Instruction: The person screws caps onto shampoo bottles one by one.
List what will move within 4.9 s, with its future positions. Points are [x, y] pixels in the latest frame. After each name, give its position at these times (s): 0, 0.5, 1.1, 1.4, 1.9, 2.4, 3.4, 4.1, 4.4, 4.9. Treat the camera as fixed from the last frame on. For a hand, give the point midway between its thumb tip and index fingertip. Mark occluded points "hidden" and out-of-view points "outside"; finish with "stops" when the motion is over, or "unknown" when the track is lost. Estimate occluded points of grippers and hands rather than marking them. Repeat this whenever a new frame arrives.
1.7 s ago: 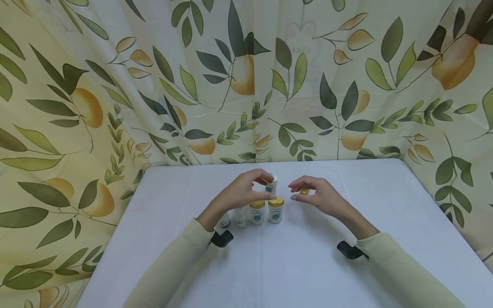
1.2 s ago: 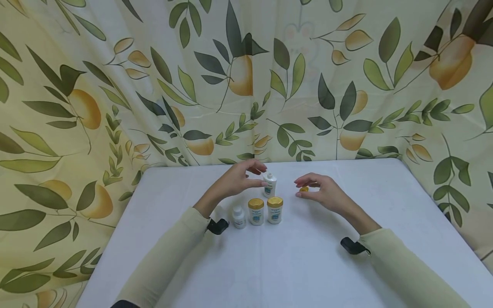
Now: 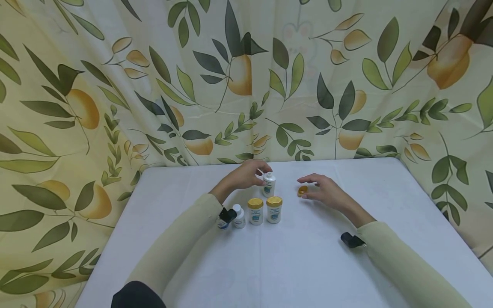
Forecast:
white shampoo bottle: [269, 185] [269, 185] [266, 183] [265, 180] [260, 172] [251, 167] [243, 172] [246, 175] [248, 177] [253, 180]
gold bottle cap: [303, 191] [303, 191] [302, 190] [302, 190] [301, 191] [300, 190] [299, 187] [298, 185] [297, 182] [294, 179]
left hand: [277, 178] [277, 180] [275, 178] [273, 174] [267, 166] [259, 159] [250, 162] [255, 172] [257, 175] [262, 178]
right hand: [309, 188] [310, 190] [310, 191] [309, 192] [308, 192] [307, 190] [304, 188] [303, 187] [303, 184] [300, 180]

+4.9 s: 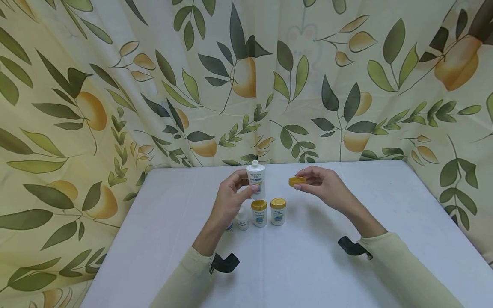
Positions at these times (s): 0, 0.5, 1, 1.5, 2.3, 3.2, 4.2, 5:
white shampoo bottle: [257, 181] [262, 185] [268, 187] stops
gold bottle cap: [297, 181] [294, 178] [290, 175] [287, 168] [279, 167] [276, 170] stops
left hand: [265, 180] [270, 183] [277, 183] stops
right hand: [304, 182] [300, 179] [296, 176] [293, 169] [288, 168] [284, 171] stops

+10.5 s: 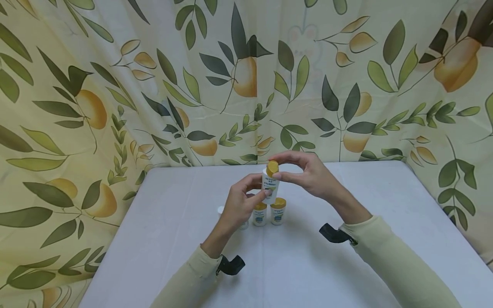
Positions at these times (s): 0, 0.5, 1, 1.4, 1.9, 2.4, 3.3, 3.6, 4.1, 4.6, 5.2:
white shampoo bottle: [270, 187] [270, 186] [270, 186] [270, 186] [270, 185] [269, 184] [269, 185] [269, 186] [271, 183] [277, 183] [288, 183]
gold bottle cap: [273, 168] [273, 168] [273, 168] [272, 167] [271, 166] [271, 166] [271, 166] [271, 168] [274, 166] [280, 167] [292, 168]
left hand: [278, 184] [278, 183] [278, 184] [278, 183] [278, 182] [277, 182] [278, 184] [278, 185] [279, 182] [286, 180] [297, 180]
right hand: [281, 169] [284, 167] [284, 168] [283, 167] [281, 167] [281, 167] [279, 168] [278, 169] [280, 168] [286, 169] [299, 171]

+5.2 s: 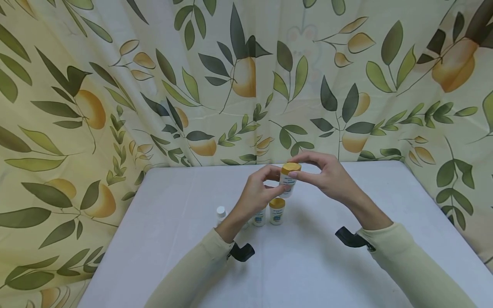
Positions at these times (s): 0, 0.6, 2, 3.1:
white shampoo bottle: [287, 183] [297, 189] [296, 212] [297, 212]
gold bottle cap: [291, 168] [298, 177] [298, 198] [299, 201]
left hand: [296, 180] [305, 186] [304, 204] [297, 200]
right hand: [298, 170] [306, 179] [306, 199] [307, 202]

